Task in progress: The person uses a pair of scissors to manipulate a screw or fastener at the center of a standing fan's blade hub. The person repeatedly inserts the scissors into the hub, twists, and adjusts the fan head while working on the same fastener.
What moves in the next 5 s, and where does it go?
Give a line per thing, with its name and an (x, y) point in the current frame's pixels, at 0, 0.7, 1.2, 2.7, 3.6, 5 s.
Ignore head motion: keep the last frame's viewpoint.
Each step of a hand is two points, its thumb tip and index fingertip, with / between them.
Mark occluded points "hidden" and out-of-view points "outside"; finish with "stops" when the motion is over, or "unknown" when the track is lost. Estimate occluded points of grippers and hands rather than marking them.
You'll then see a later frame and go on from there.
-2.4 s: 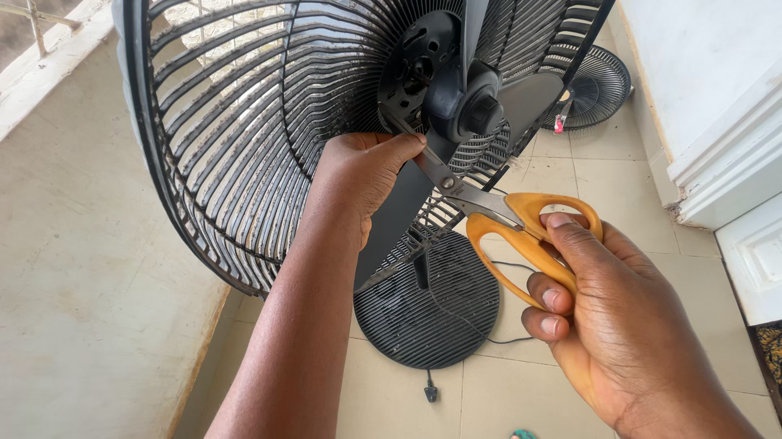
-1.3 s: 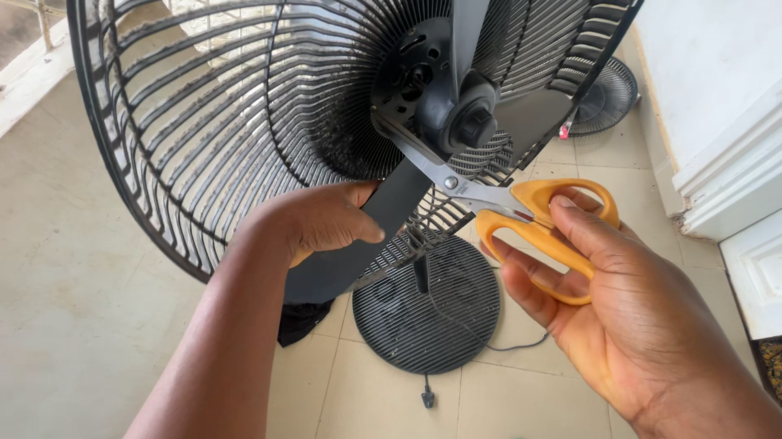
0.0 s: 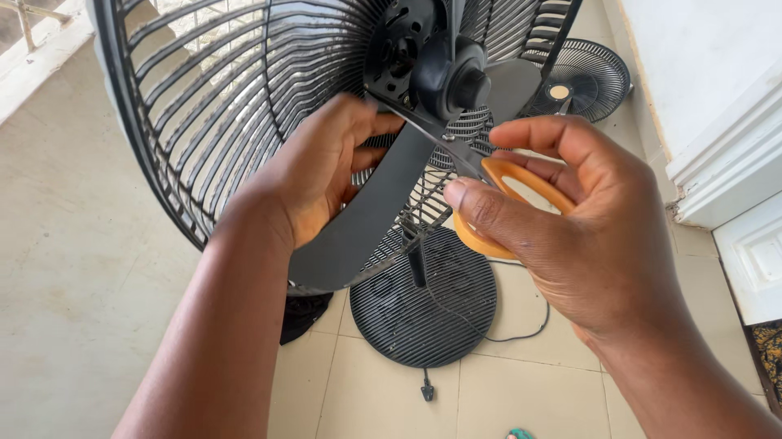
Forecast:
orange-handled scissors: (479, 173) (481, 208) (484, 183) (451, 219) (474, 203) (479, 196)
black standing fan: (381, 110) (397, 111) (388, 126) (376, 135) (383, 124) (385, 122)
left hand: (370, 105)/(403, 117) (405, 121)/(406, 167) (407, 206)/(414, 176) (386, 202)/(378, 162) (385, 197)/(401, 140) (385, 100)/(387, 154)
right hand: (463, 188)/(489, 143) (545, 206)/(501, 215) (554, 197)/(501, 203) (475, 200)/(441, 224) (507, 196)/(478, 188) (473, 206)/(467, 181)

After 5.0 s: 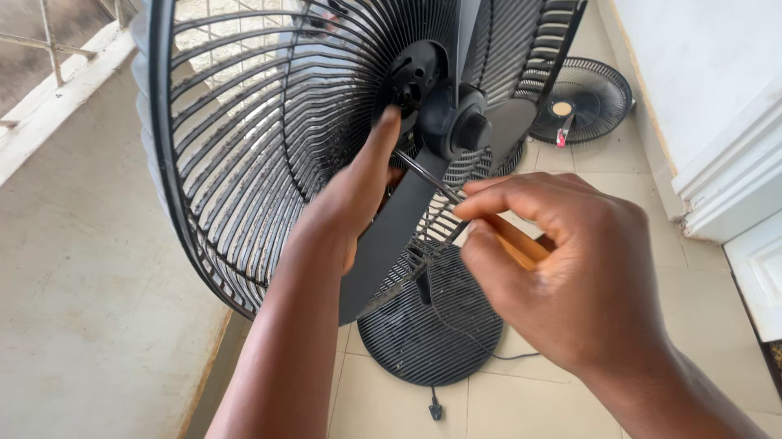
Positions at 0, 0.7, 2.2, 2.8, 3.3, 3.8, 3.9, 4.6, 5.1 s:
orange-handled scissors: (479, 217) (478, 240) (473, 211) (458, 239) (476, 215) (449, 243) (451, 248) (476, 213) (469, 203)
black standing fan: (391, 146) (391, 140) (376, 154) (387, 145) (385, 142) (389, 141) (388, 143) (383, 150) (385, 149)
left hand: (391, 127)/(394, 175) (392, 138)/(386, 177) (357, 158)/(378, 162) (399, 162)/(391, 185) (382, 146)/(384, 195) (393, 144)/(376, 181) (389, 146)/(378, 180) (393, 229)/(386, 193) (389, 220)/(386, 204)
right hand: (474, 226)/(468, 203) (514, 237)/(479, 240) (502, 170)/(465, 197) (494, 223)/(486, 212) (517, 266)/(494, 218) (450, 281)/(457, 209) (474, 270)/(481, 229) (515, 230)/(532, 185) (483, 247)/(462, 218)

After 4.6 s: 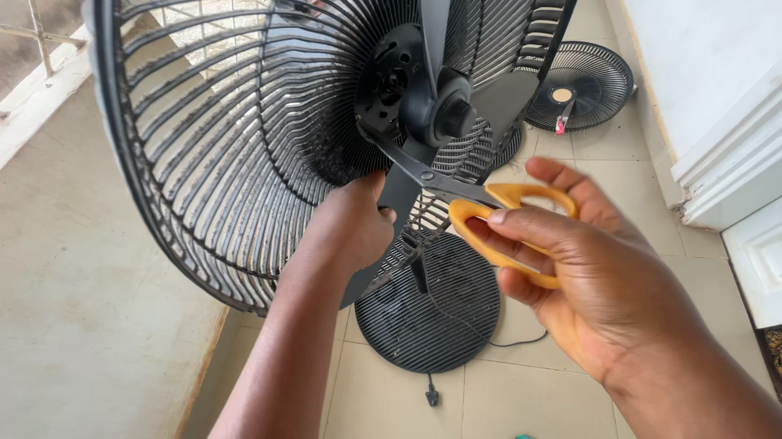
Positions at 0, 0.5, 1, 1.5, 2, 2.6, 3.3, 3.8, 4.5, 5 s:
orange-handled scissors: (470, 198) (461, 185) (464, 200) (462, 202) (464, 196) (483, 203) (466, 218) (471, 199) (453, 213) (454, 214)
left hand: (387, 215)/(380, 179) (383, 206)/(380, 190) (384, 221)/(378, 197) (377, 178)/(389, 173) (378, 217)/(383, 172) (376, 111)/(351, 156) (381, 128)/(362, 157) (404, 220)/(394, 178) (395, 212)/(381, 191) (379, 118)/(389, 160)
right hand: (509, 213)/(528, 168) (475, 230)/(454, 200) (478, 218)/(460, 175) (512, 175)/(508, 161) (473, 227)/(447, 177) (481, 206)/(455, 183) (495, 216)/(474, 218) (520, 193)/(484, 202) (486, 270)/(446, 191) (465, 266)/(437, 178)

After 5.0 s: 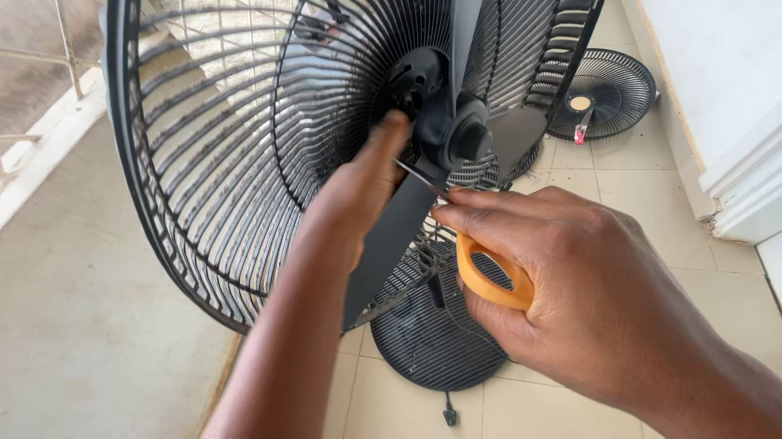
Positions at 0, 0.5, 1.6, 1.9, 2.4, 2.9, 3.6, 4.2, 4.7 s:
orange-handled scissors: (464, 241) (469, 250) (457, 232) (469, 231) (434, 240) (465, 247) (446, 261) (479, 228) (467, 260)
black standing fan: (391, 152) (391, 156) (390, 158) (387, 155) (382, 150) (406, 165) (416, 170) (412, 171) (413, 176)
left hand: (389, 143)/(399, 182) (402, 160)/(390, 191) (424, 212)/(423, 193) (377, 216)/(362, 177) (195, 212)/(187, 191) (196, 156)/(164, 52) (175, 193)/(161, 69) (136, 184)/(121, 69) (141, 194)/(145, 90)
right hand: (476, 294)/(447, 206) (521, 267)/(466, 275) (472, 285)/(463, 219) (489, 278)/(481, 238) (429, 265)/(434, 249) (503, 228)/(487, 235) (459, 245)/(465, 245) (495, 256)/(507, 216) (466, 278)/(458, 234)

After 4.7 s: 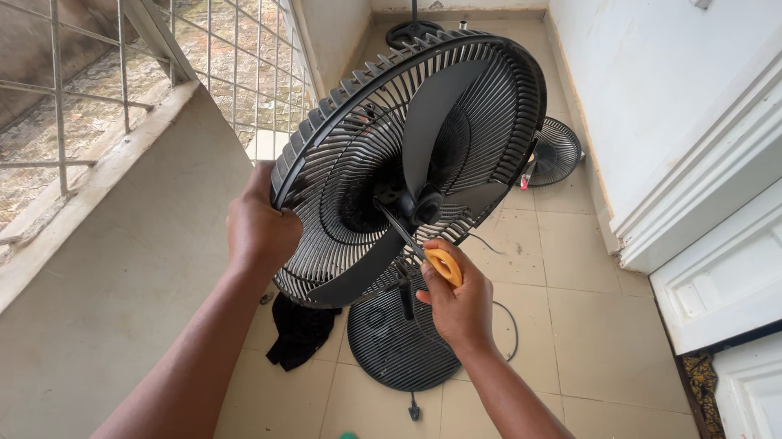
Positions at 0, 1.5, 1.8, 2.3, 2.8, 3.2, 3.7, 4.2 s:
orange-handled scissors: (425, 254) (421, 252) (423, 251) (415, 268) (418, 264) (414, 262) (421, 260) (399, 256)
right hand: (424, 261)/(421, 242) (420, 270)/(429, 254) (431, 270)/(426, 244) (437, 259)/(421, 267) (435, 266)/(421, 277) (428, 262)/(417, 269) (424, 264)/(418, 271) (405, 304)/(381, 267)

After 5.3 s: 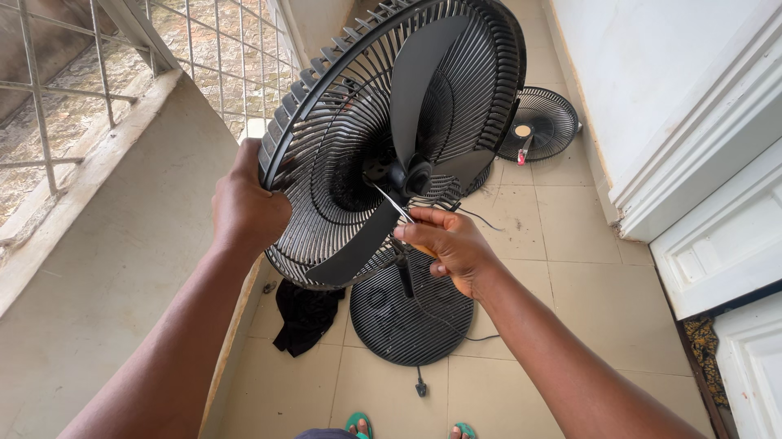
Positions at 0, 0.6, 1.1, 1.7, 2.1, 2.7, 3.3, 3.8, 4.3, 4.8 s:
orange-handled scissors: (409, 221) (391, 209) (408, 292) (443, 259) (451, 262) (453, 277) (434, 292) (446, 276) (439, 245) (426, 232)
left hand: (267, 203)/(267, 156) (268, 199)/(268, 153) (339, 242)/(322, 205) (398, 170)/(397, 176) (403, 170)/(403, 171) (368, 150)/(402, 170) (368, 191)/(365, 208) (370, 209)/(379, 207) (357, 209)/(354, 195) (310, 193)/(255, 156)
right hand: (401, 231)/(411, 216) (426, 235)/(397, 209) (410, 295)/(402, 274) (476, 290)/(469, 242) (483, 294)/(457, 251) (486, 308)/(459, 265) (504, 290)/(467, 289) (497, 273)/(479, 271) (480, 252)/(466, 244) (456, 232)/(447, 233)

